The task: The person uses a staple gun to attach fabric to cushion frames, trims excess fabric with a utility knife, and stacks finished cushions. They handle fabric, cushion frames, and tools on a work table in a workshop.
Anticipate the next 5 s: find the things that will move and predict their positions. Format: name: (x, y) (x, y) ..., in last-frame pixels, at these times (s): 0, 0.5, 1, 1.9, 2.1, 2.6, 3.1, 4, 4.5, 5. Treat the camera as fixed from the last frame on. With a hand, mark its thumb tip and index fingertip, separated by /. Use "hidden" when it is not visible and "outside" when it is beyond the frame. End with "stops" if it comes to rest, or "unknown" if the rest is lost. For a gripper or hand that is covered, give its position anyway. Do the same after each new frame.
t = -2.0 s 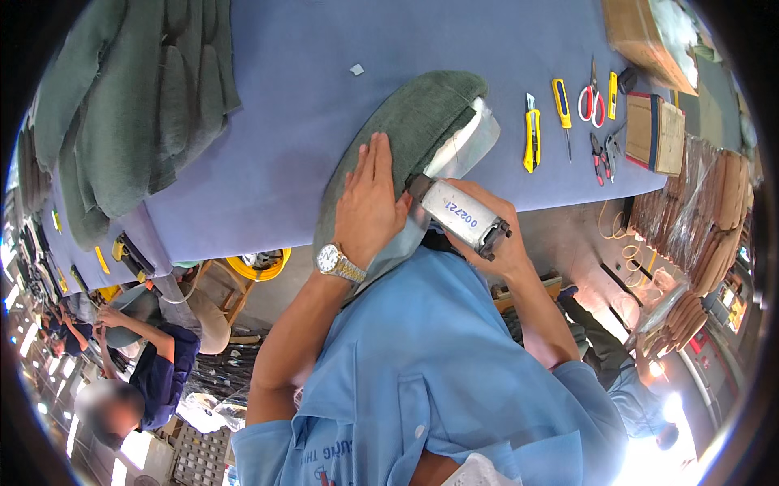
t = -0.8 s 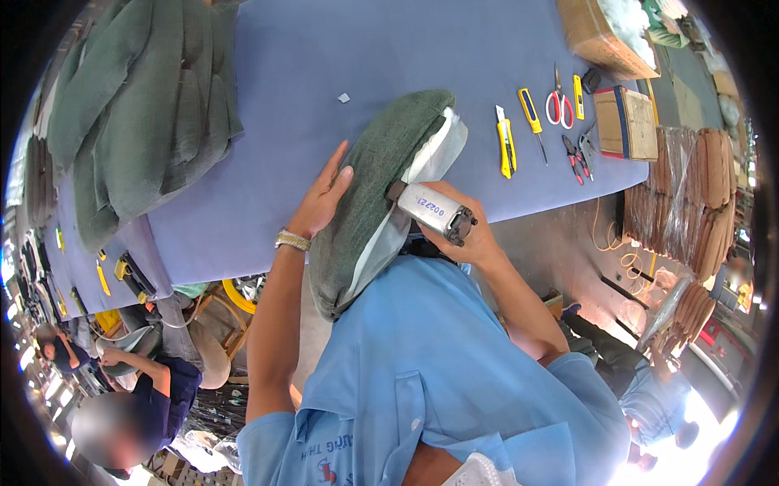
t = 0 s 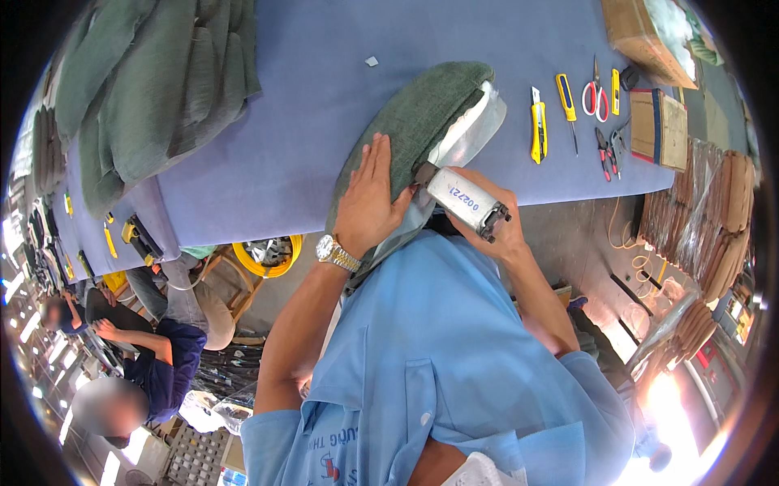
green fabric-covered cushion: (411, 156) (410, 152) (410, 152) (408, 151) (407, 155) (400, 161) (385, 171) (397, 161) stops
silver pneumatic staple gun: (461, 200) (462, 204) (457, 210) (453, 220) (455, 217) (450, 187) (450, 178) (442, 199) (462, 214) (452, 214)
left hand: (406, 191)/(379, 137) (405, 195)/(381, 137) (404, 197)/(383, 138) (399, 198)/(385, 137) (402, 198)/(387, 137) (405, 195)/(393, 123) (283, 127)/(327, 99) (386, 187)/(377, 140) (411, 204)/(383, 144) (404, 203)/(381, 140)
right hand: (452, 212)/(449, 172) (452, 214)/(445, 174) (441, 222)/(440, 179) (440, 236)/(435, 192) (440, 231)/(432, 193) (427, 208)/(433, 175) (430, 199)/(438, 179) (421, 215)/(422, 181) (435, 225)/(444, 191) (428, 229)/(433, 191)

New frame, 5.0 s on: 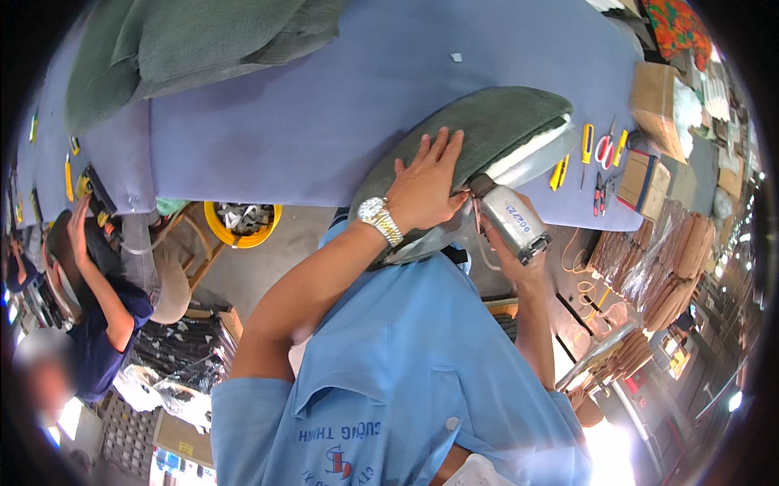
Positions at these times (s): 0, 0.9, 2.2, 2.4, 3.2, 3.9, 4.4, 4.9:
green fabric-covered cushion: (469, 156) (468, 157) (463, 162) (460, 160) (438, 189) stops
silver pneumatic staple gun: (511, 220) (498, 234) (488, 238) (493, 240) hidden hidden hidden hidden
left hand: (463, 199)/(455, 133) (449, 209)/(458, 135) (444, 212)/(433, 147) (443, 214)/(436, 152) outside outside outside outside
right hand: (487, 229)/(496, 196) (482, 242)/(489, 202) (471, 249)/(483, 208) (474, 246)/(480, 211) (465, 228)/(471, 198) (475, 234)/(483, 206) stops

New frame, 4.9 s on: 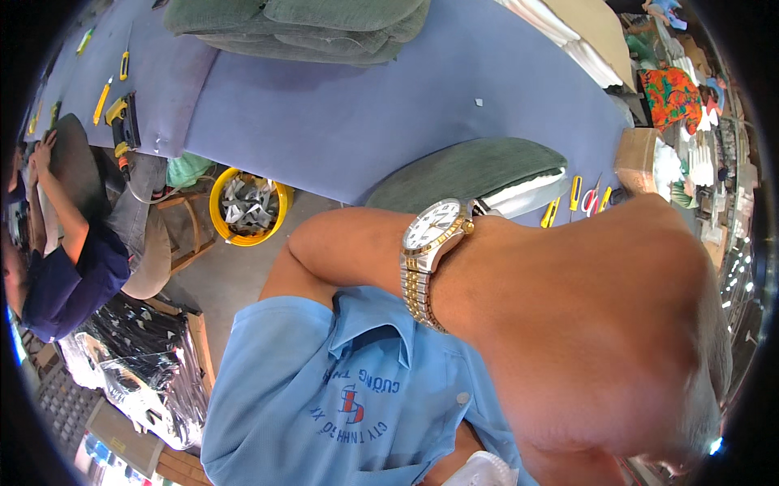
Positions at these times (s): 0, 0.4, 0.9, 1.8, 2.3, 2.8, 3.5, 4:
green fabric-covered cushion: (469, 177) (469, 177) (469, 177) (474, 184) (486, 182) (482, 179) (477, 177) (475, 178)
silver pneumatic staple gun: hidden hidden (489, 221) (489, 239) (479, 247) (478, 247) (479, 251) (480, 254)
left hand: (605, 449)/(616, 374) (590, 444)/(598, 361) (606, 412)/(610, 348) (450, 190)/(451, 164) (439, 217)/(446, 164) (434, 223)/(448, 169) (435, 227)/(452, 169) (432, 231)/(456, 172)
right hand: (478, 246)/(490, 224) (478, 246)/(489, 225) (475, 246)/(487, 226) (471, 245)/(483, 219) (463, 251)/(481, 220) (463, 254)/(476, 221) (462, 257)/(475, 225) (461, 262)/(473, 227)

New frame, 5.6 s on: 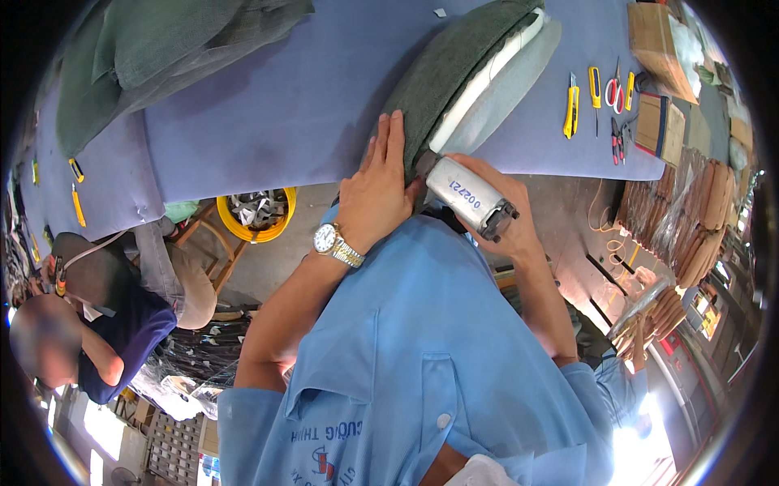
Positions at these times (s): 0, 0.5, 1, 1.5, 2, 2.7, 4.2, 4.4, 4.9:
green fabric-covered cushion: (458, 100) (460, 91) (459, 90) (461, 86) (420, 72) (395, 19) (427, 58) stops
silver pneumatic staple gun: (466, 196) (469, 196) (464, 203) (465, 201) (467, 202) (556, 212) (643, 320) (649, 299) (665, 276)
left hand: (408, 180)/(392, 108) (417, 178)/(398, 105) (410, 178)/(397, 105) (414, 173)/(389, 100) (413, 127)/(381, 64) (417, 14)/outside (666, 179)/(662, 161) (663, 151)/(652, 128) (660, 108)/(657, 106)
right hand: (457, 205)/(454, 156) (457, 215)/(456, 156) (454, 219)/(452, 164) (454, 222)/(457, 163) (461, 224)/(479, 177) (537, 218)/(574, 195) (641, 342)/(647, 329) (650, 318)/(654, 304) (668, 287)/(670, 271)

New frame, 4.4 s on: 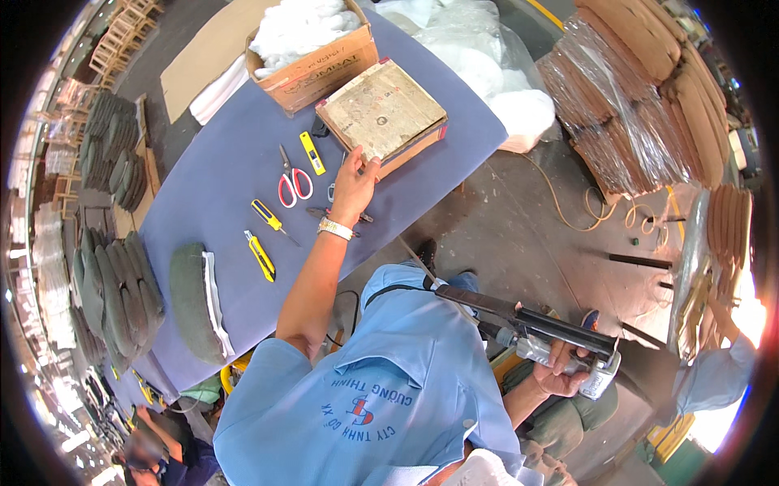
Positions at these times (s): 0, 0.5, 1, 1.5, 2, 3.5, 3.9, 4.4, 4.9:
silver pneumatic staple gun: (566, 352) (611, 268) (634, 222) (533, 130) (380, 79) (246, 217) (252, 238) (263, 221) (258, 227)
wooden toolbox with hinged lid: (382, 118) (378, 122) (362, 132) (380, 116) (298, 106) stops
left hand: (376, 156)/(360, 148) (319, 135)/(326, 131) (330, 133)/(326, 132) (362, 124)/(353, 114) (369, 106)/(352, 88) (256, 246)/(236, 243) (266, 265)/(248, 258) (274, 253)/(255, 241) (271, 263)/(250, 255)
right hand: (590, 383)/(588, 352) (626, 283)/(629, 239) (645, 232)/(638, 199) (526, 143)/(513, 108) (374, 65)/(364, 68) (420, 111)/(426, 110) (411, 105)/(421, 98) (428, 96)/(438, 99) (468, 67)/(461, 79)

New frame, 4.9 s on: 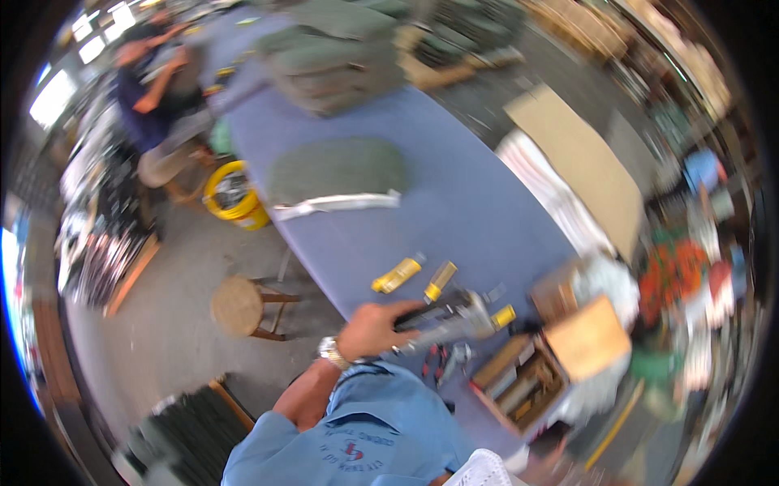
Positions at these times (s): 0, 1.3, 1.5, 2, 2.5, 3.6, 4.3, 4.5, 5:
silver pneumatic staple gun: (448, 320) (417, 330) (420, 329) (417, 325) (426, 319) (497, 399) (499, 479) (485, 467) (491, 441)
wooden toolbox with hinged lid: (542, 371) (542, 371) (542, 371) (542, 371) (542, 371) (542, 371) (523, 383) (521, 376) (514, 371)
black smartphone: (548, 440) (557, 416) (557, 422) (530, 383) hidden hidden hidden hidden hidden
left hand: (414, 336)/(416, 303) (386, 343)/(387, 314) (388, 337)/(392, 310) (386, 333)/(392, 304) (396, 327)/(399, 298) (463, 395)/(482, 369) (493, 403)/(491, 377) (492, 388)/(489, 366) (487, 349)/(487, 345)
right hand: (561, 424)/(551, 417) (571, 413)/(561, 406) (564, 416)/(559, 410) (516, 381)/(520, 394) (540, 367)/(540, 373) (477, 428)/(488, 382) (488, 478)/outside (480, 463)/(480, 470) (483, 444)/(492, 441)

